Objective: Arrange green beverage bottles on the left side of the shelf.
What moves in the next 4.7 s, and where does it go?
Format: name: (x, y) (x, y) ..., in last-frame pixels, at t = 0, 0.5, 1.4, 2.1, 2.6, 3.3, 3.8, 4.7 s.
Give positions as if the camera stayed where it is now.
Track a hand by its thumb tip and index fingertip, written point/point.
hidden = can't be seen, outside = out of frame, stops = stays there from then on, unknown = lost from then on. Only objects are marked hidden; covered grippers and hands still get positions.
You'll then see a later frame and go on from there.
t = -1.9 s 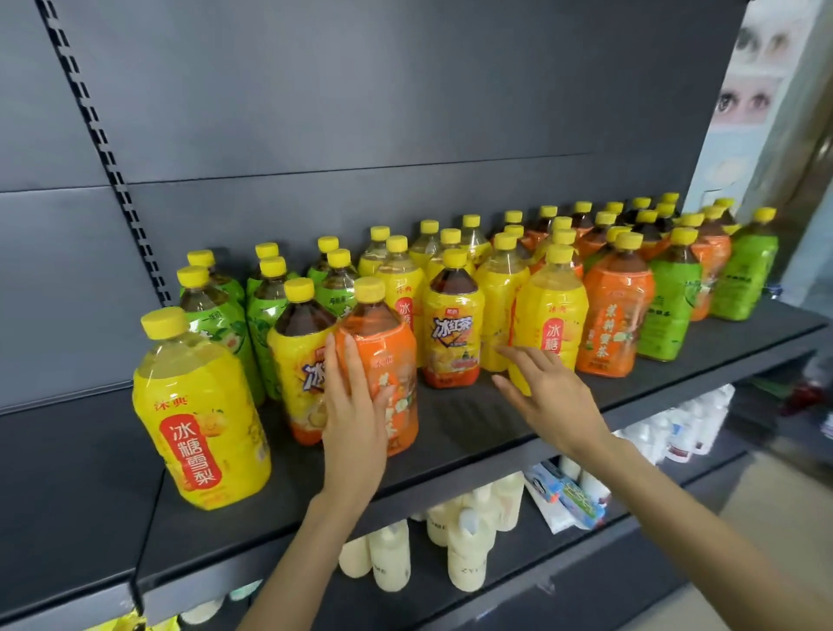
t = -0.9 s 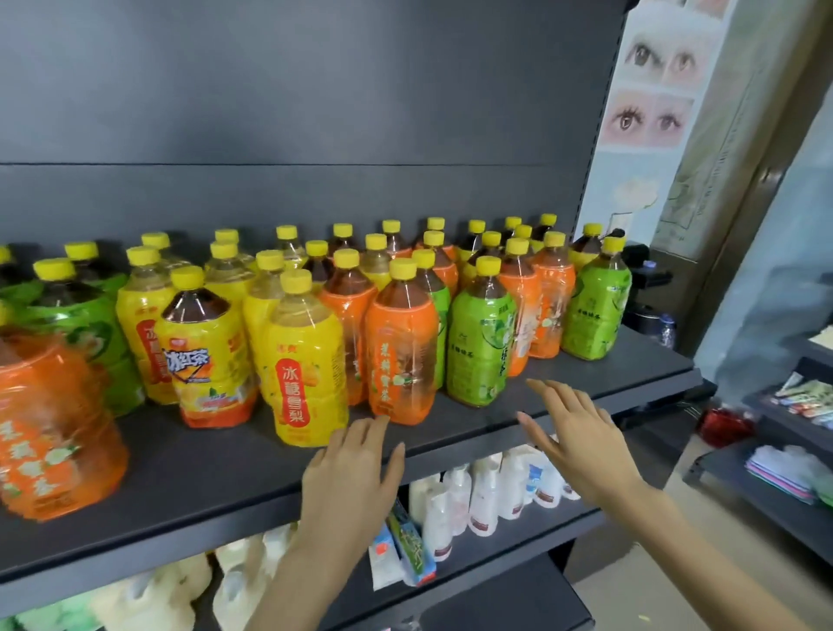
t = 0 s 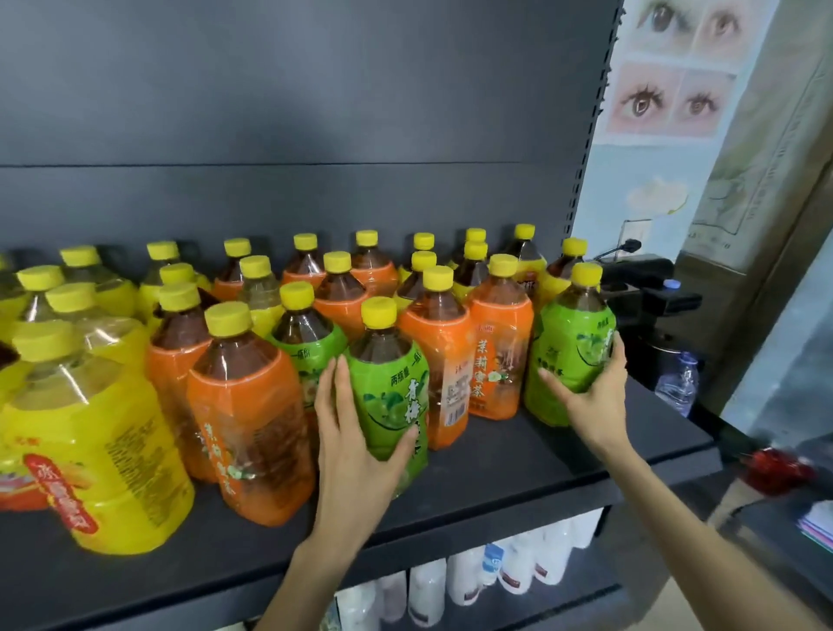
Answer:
green plum tea bottle: (388, 397) (378, 405) (364, 539) outside outside hidden outside outside
green plum tea bottle: (570, 351) (565, 358) (565, 473) outside outside outside outside outside
left hand: (418, 425)/(339, 351) (436, 441)/(358, 403) (446, 584)/(369, 552) outside outside unknown
right hand: (536, 372)/(612, 333) (571, 360)/(571, 335) (571, 507)/(562, 443) outside outside outside outside outside

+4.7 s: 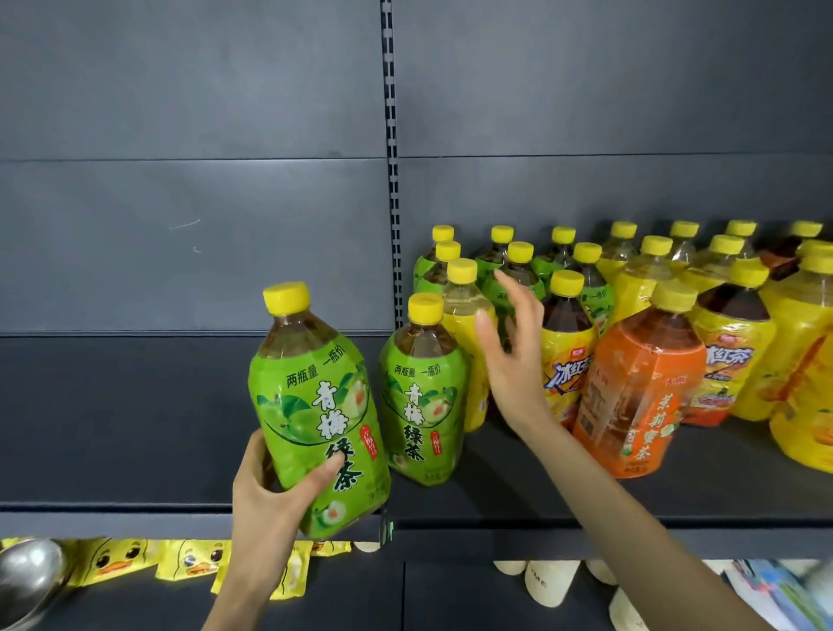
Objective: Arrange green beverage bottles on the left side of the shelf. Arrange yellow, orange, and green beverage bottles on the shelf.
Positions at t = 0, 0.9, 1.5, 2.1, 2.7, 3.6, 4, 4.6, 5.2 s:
green plum tea bottle: (319, 420) (358, 435) (408, 424) (440, 403) (379, 363) (439, 355) stops
green plum tea bottle: (424, 397) (424, 397) (424, 397) (424, 397) (473, 368) (509, 359) (514, 340) stops
yellow pear drink bottle: (469, 345) (497, 375) (593, 401) (601, 406) stops
left hand: (343, 472)/(313, 421) (391, 498)/(350, 431) (437, 482)/(393, 424) (464, 456)/(422, 404) (408, 398)/(367, 365) (437, 396)/(412, 355) (401, 453)/(399, 429) (631, 523)/(573, 496) outside
right hand: (467, 315)/(490, 273) (482, 351)/(520, 293) (609, 383)/(634, 313) (518, 392)/(535, 324) (450, 358)/(504, 279) (497, 346)/(510, 253) (565, 420)/(558, 399) outside outside

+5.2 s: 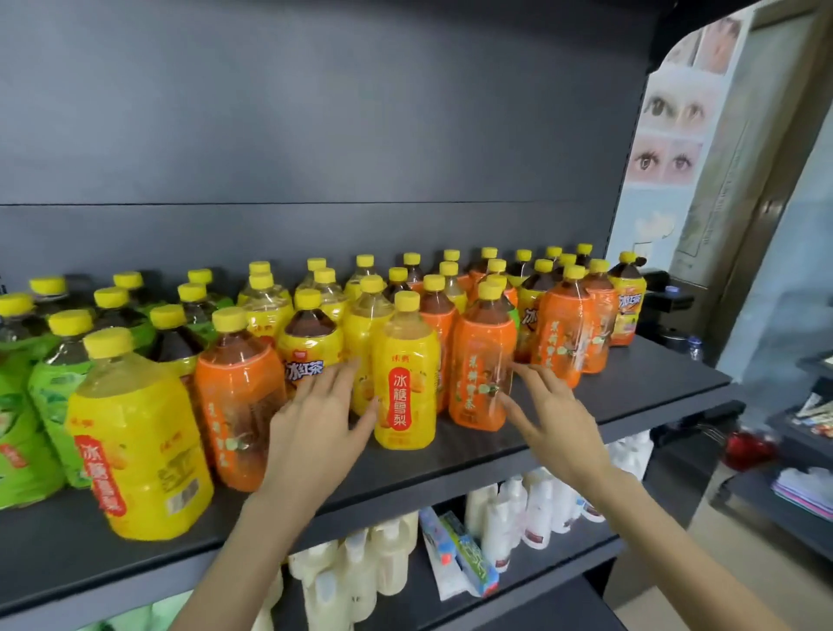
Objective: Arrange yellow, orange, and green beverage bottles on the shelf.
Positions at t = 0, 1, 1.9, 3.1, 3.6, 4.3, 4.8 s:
green plum tea bottle: (509, 312) (530, 341) (559, 348) (562, 392) (326, 414) (316, 406) (328, 398)
yellow pear drink bottle: (139, 442) (139, 442) (139, 442) (139, 442) (141, 434) outside outside
yellow pear drink bottle: (406, 377) (429, 361) (448, 361) (365, 351) stops
left hand: (375, 399)/(356, 362) (450, 354)/(396, 295) (441, 403)/(395, 366) (390, 426)/(353, 391) (204, 439)/(51, 418) (33, 468)/outside (279, 380)/(216, 330)
right hand: (501, 392)/(509, 360) (516, 296)/(512, 287) (545, 357)/(557, 314) (538, 399)/(531, 339) (320, 409)/(354, 348) (313, 401)/(363, 347) (324, 400)/(370, 345)

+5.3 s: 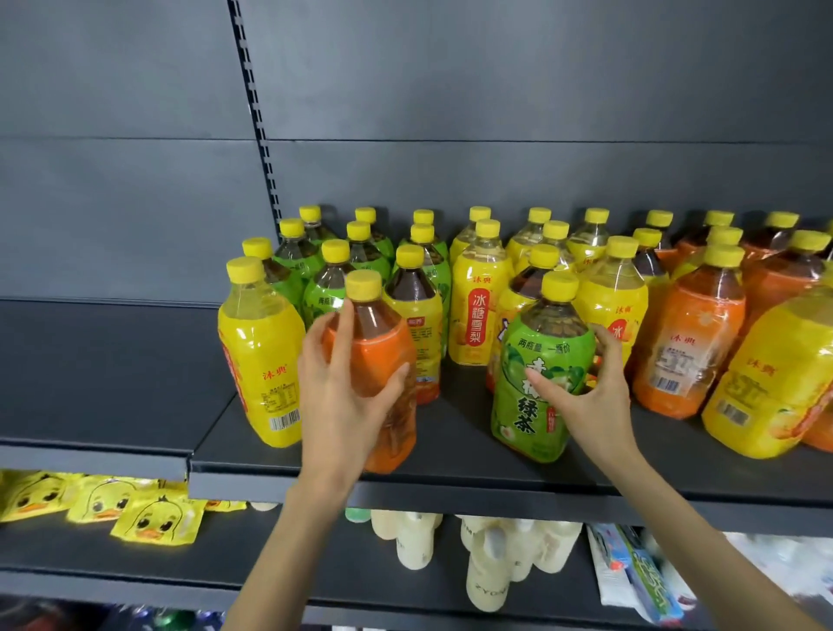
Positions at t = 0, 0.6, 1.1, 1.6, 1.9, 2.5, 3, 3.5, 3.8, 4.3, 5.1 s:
green plum tea bottle: (541, 375) (510, 363) (522, 366) (532, 370) (499, 364) (415, 314) stops
orange jasmine tea bottle: (372, 380) (339, 365) stops
iced black tea bottle with yellow label: (415, 325) (415, 325) (441, 329) (454, 369) (423, 409) (378, 425) (440, 397) (445, 378) (441, 375) (447, 370) (472, 357)
iced black tea bottle with yellow label: (521, 306) (521, 306) (521, 306) (521, 306) (521, 306) (521, 306) (530, 330) (528, 330) (551, 353) (652, 378) (655, 377)
yellow pear drink bottle: (612, 306) (612, 306) (612, 306) (612, 306) (612, 306) (612, 306) (612, 306) (612, 306) (612, 306) (612, 306) (597, 325)
left hand: (412, 365)/(347, 295) (458, 297)/(399, 237) (466, 317)/(410, 250) (490, 365)/(430, 304) (455, 415)/(392, 338) (413, 430)/(342, 349) (473, 404)/(418, 324) (480, 387)/(413, 304) (470, 386)/(407, 318) (481, 378)/(409, 312) (497, 368)/(439, 296)
right hand: (521, 373)/(581, 321) (491, 364)/(541, 308) (508, 369)/(551, 310) (522, 375)/(560, 313) (490, 382)/(528, 318) (396, 335)/(441, 286) (521, 315)/(566, 269) (505, 327)/(560, 269) (530, 352)/(586, 286) (628, 378)/(704, 306) (602, 257)/(585, 240)

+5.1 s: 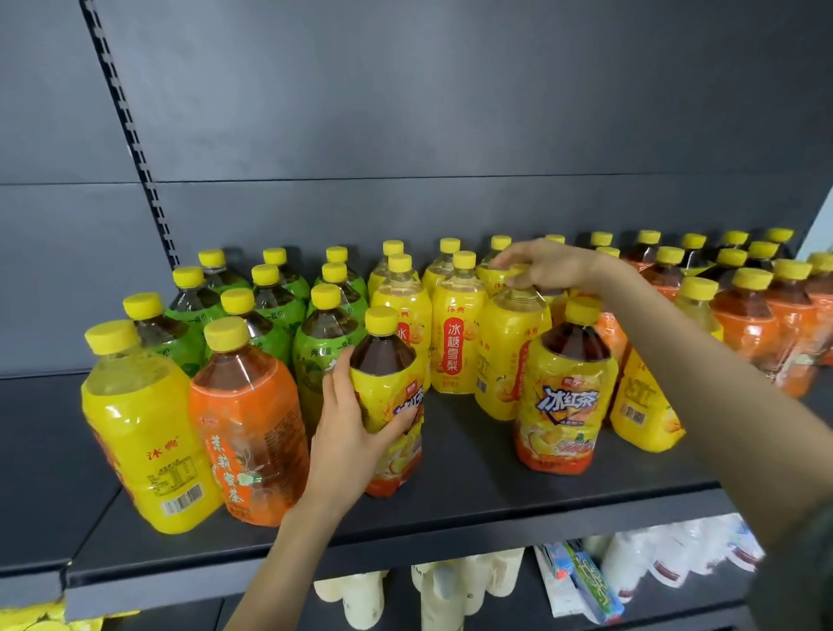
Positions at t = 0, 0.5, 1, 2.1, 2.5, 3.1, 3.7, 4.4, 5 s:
iced black tea bottle with yellow label: (388, 403) (409, 391) (428, 379) stops
yellow pear drink bottle: (510, 349) (519, 339) (541, 325) (543, 326) (536, 330) (556, 233) (543, 214) (548, 221) (539, 222)
iced black tea bottle with yellow label: hidden hidden (554, 294) (576, 299) (578, 296) (578, 296) (578, 296) (578, 296) (585, 297)
left hand: (418, 408)/(353, 339) (463, 341)/(427, 268) (542, 290)/(516, 259) (536, 294)/(514, 266) (477, 271)/(464, 226) (478, 281)/(470, 248) (475, 277)/(466, 246) (570, 215)/(519, 173) (547, 215)/(509, 174)
right hand: (506, 284)/(490, 268) (514, 293)/(500, 276) (532, 280)/(521, 262) (554, 272)/(540, 271) (515, 296)/(511, 281) (555, 166)/(548, 163) (533, 155)/(524, 146) (546, 173)/(534, 151) (568, 285)/(563, 273)

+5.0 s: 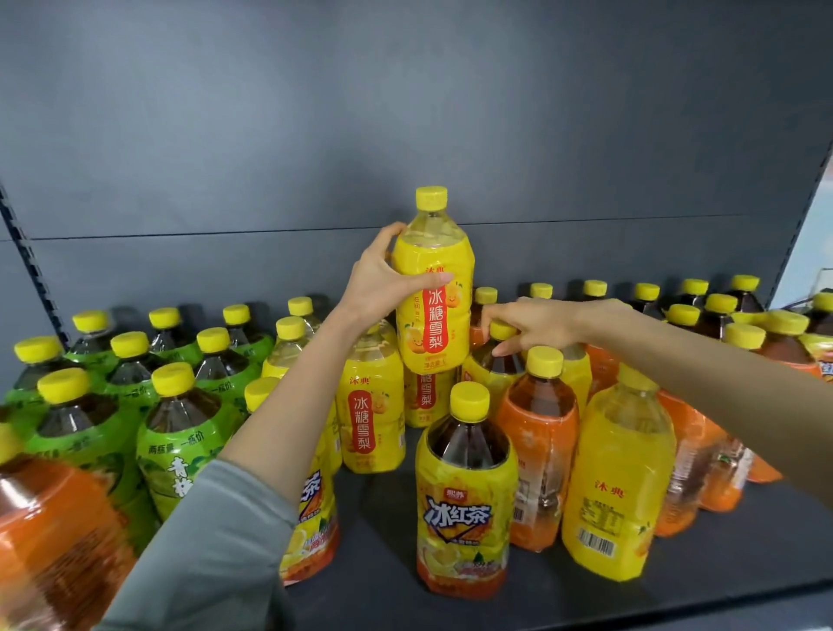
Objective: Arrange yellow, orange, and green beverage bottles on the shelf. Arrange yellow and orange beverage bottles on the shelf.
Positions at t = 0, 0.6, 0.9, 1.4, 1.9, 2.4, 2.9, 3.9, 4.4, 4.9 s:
iced black tea bottle with yellow label: (297, 492) (297, 492) (297, 492) (297, 492) (297, 492) (297, 492) (297, 492) (297, 492) (297, 492) (277, 487)
yellow pear drink bottle: (618, 475) (618, 475) (618, 475) (618, 475) (618, 475) (618, 475) (618, 475) (680, 565) outside outside
yellow pear drink bottle: (432, 286) (443, 345) (443, 370) (438, 380) (435, 383) (434, 389) (435, 374) stops
left hand: (449, 276)/(413, 228) (465, 333)/(435, 282) (465, 363)/(430, 307) (447, 379)/(424, 322) (386, 378)/(378, 301) (388, 373)/(375, 304) (500, 488)/(440, 397) (588, 585)/(495, 465) outside outside
right hand: (488, 352)/(483, 337) (507, 356)/(500, 341) (504, 359)/(497, 345) (499, 359)/(489, 345) (437, 366)/(422, 312) (433, 366)/(426, 305) (529, 342)/(534, 321) (664, 572)/(709, 459) outside/(470, 573) (194, 522)/(273, 397)

